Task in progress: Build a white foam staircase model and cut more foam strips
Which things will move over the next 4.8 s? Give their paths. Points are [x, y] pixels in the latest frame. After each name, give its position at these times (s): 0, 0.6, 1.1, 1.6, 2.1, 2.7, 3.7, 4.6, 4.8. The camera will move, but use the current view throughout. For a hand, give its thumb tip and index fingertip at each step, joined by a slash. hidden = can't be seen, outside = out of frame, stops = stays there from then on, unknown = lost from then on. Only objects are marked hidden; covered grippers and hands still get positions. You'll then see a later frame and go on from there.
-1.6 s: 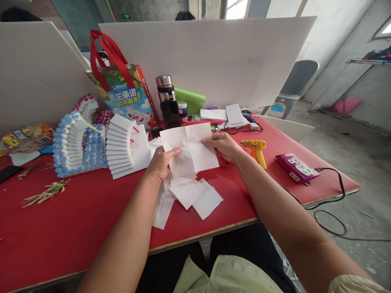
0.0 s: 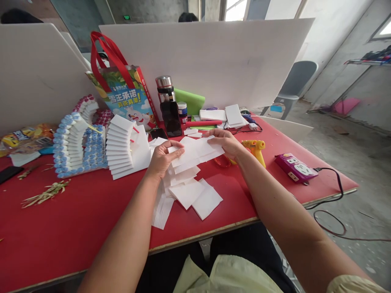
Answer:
white paper sheet: [195, 151] [192, 149] [191, 148] [192, 149] [194, 148] [199, 155] [197, 155] [187, 146] [184, 145]
red and yellow scissors: [224, 160] [224, 160] [224, 160] [224, 160] [224, 160] [224, 160] [224, 160] [220, 150] [220, 149]
left hand: [185, 152]/[181, 146] [177, 143]/[176, 147] [184, 148]/[178, 144] [187, 151]/[184, 148] [184, 150]/[186, 150] [175, 148]/[190, 152] [198, 171]/[202, 162] [190, 151]/[192, 155] [189, 150]/[190, 153]
right hand: [208, 142]/[206, 136] [205, 142]/[203, 141] [206, 149]/[202, 143] [207, 146]/[203, 141] [211, 142]/[209, 140] [217, 142]/[216, 143] [201, 143]/[208, 143] [217, 150]/[220, 145] [224, 155]/[222, 146]

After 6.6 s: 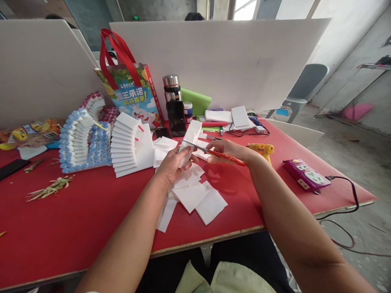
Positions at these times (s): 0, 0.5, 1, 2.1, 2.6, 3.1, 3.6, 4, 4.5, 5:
white paper sheet: [190, 142] [190, 142] [185, 154] [182, 144] [182, 137] [182, 137] hidden hidden hidden hidden
red and yellow scissors: [216, 154] [215, 153] [217, 152] [234, 162] stops
white paper sheet: hidden hidden hidden hidden [199, 144] [200, 141] [205, 131] [191, 149] [197, 149] [202, 151]
left hand: [192, 147]/[194, 150] [192, 146]/[194, 150] [192, 146]/[195, 150] [189, 152]/[190, 144] [182, 157]/[187, 158] [186, 155]/[190, 155] [191, 142]/[194, 138] [181, 144]/[185, 143] [188, 147]/[187, 145] [187, 149]/[188, 144]
right hand: [207, 161]/[209, 157] [207, 162]/[208, 157] [207, 161]/[209, 156] [203, 156]/[208, 153] [204, 156]/[209, 152] [211, 147]/[211, 149] [215, 132]/[216, 135] [214, 129]/[209, 136] [210, 141]/[210, 142] [217, 141]/[215, 137]

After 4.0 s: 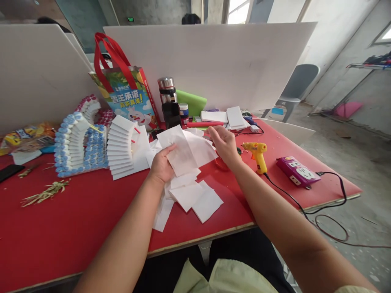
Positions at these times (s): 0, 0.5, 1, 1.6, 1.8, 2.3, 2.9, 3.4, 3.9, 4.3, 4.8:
white paper sheet: [186, 150] [192, 150] [197, 152] [199, 156] [200, 157] [195, 150] [195, 148] [200, 151] [197, 163] [197, 166] [200, 160]
left hand: [176, 145]/[180, 145] [182, 148]/[182, 146] [182, 150]/[183, 145] [174, 148]/[185, 152] [187, 154]/[187, 153] [186, 151]/[184, 147] [186, 149]/[186, 147] [182, 156]/[188, 152] [188, 149]/[199, 166] [197, 162]/[199, 173] [198, 172]/[201, 171]
right hand: [208, 130]/[203, 136] [204, 142]/[204, 142] [211, 141]/[209, 138] [216, 136]/[213, 139] [214, 134]/[212, 140] [209, 142]/[208, 138] [210, 147]/[207, 141] [216, 140]/[216, 140] [214, 149]/[210, 150] [216, 153]/[210, 153] [216, 143]/[212, 144]

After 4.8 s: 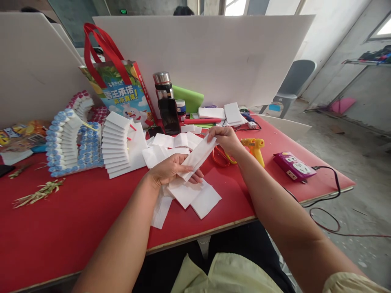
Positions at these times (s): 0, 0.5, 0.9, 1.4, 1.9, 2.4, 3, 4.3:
red and yellow scissors: [222, 154] [222, 154] [222, 154] [219, 149] [219, 140] [214, 145] [209, 148] [207, 148]
white paper sheet: [198, 157] [195, 154] [196, 152] [186, 145] [174, 136] [173, 134] [183, 139] [183, 139]
left hand: [197, 169]/[199, 168] [196, 167]/[199, 159] [197, 158]/[197, 160] [188, 151]/[188, 154] [178, 143]/[180, 144] [175, 142]/[176, 142] [185, 147]/[187, 148] [185, 147]/[186, 147]
right hand: [214, 139]/[211, 140] [198, 143]/[201, 140] [201, 139]/[205, 139] [220, 154]/[220, 147] [215, 147]/[215, 141] [210, 152]/[204, 145] [206, 155]/[202, 151] [203, 154]/[202, 151]

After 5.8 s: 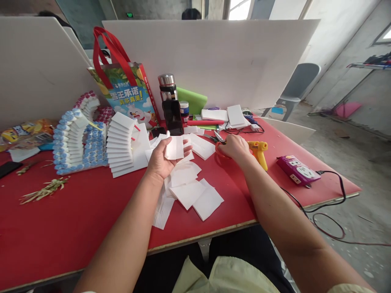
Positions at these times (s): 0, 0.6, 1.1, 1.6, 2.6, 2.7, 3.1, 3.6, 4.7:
white paper sheet: [174, 147] [181, 151] [192, 157] [188, 159] [164, 141] [165, 142] [174, 146] [179, 163] [184, 160]
thin white paper piece: hidden hidden hidden hidden [188, 147] [190, 151] [209, 139] [186, 154] [185, 153]
left hand: [173, 139]/[181, 139] [178, 141]/[186, 140] [180, 141]/[192, 146] [191, 152]/[199, 149] [160, 137]/[168, 133] [166, 139]/[173, 136] [178, 141]/[181, 136] [181, 143]/[192, 139] [183, 143]/[190, 143]
right hand: [223, 146]/[225, 146] [204, 140]/[201, 130] [195, 145]/[191, 147] [194, 144]/[195, 147] [196, 144]/[196, 149] [199, 139]/[199, 144] [209, 131]/[212, 132] [195, 141]/[201, 137] [188, 147]/[195, 149]

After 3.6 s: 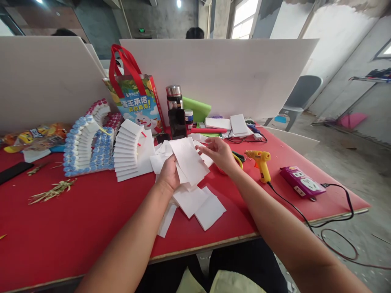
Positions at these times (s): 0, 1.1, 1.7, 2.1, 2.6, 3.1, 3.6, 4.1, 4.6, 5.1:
white paper sheet: [183, 169] [188, 167] [189, 167] [189, 167] [176, 153] [165, 149] [168, 151] [182, 157] [186, 165] [190, 164]
thin white paper piece: [190, 160] [190, 160] [190, 160] [190, 160] [177, 153] [166, 148] [169, 150] [182, 156] hidden hidden
thin white paper piece: [190, 179] [190, 179] [190, 179] [190, 179] [190, 179] [188, 176] [210, 136] [212, 144] [192, 162] [191, 163]
left hand: [186, 150]/[197, 147] [187, 150]/[194, 151] [191, 154]/[195, 153] [189, 153]/[196, 153] [174, 146]/[184, 141] [161, 142]/[169, 133] [163, 145]/[168, 136] [182, 148]/[192, 146] [188, 152]/[198, 149] [178, 143]/[197, 147]
right hand: [200, 148]/[205, 144] [193, 155]/[199, 156] [194, 156]/[200, 158] [194, 157]/[199, 158] [195, 160]/[200, 161] [186, 183]/[190, 173] [213, 142]/[211, 142] [213, 141]/[211, 144] [201, 149]/[203, 145] [197, 155]/[199, 151]

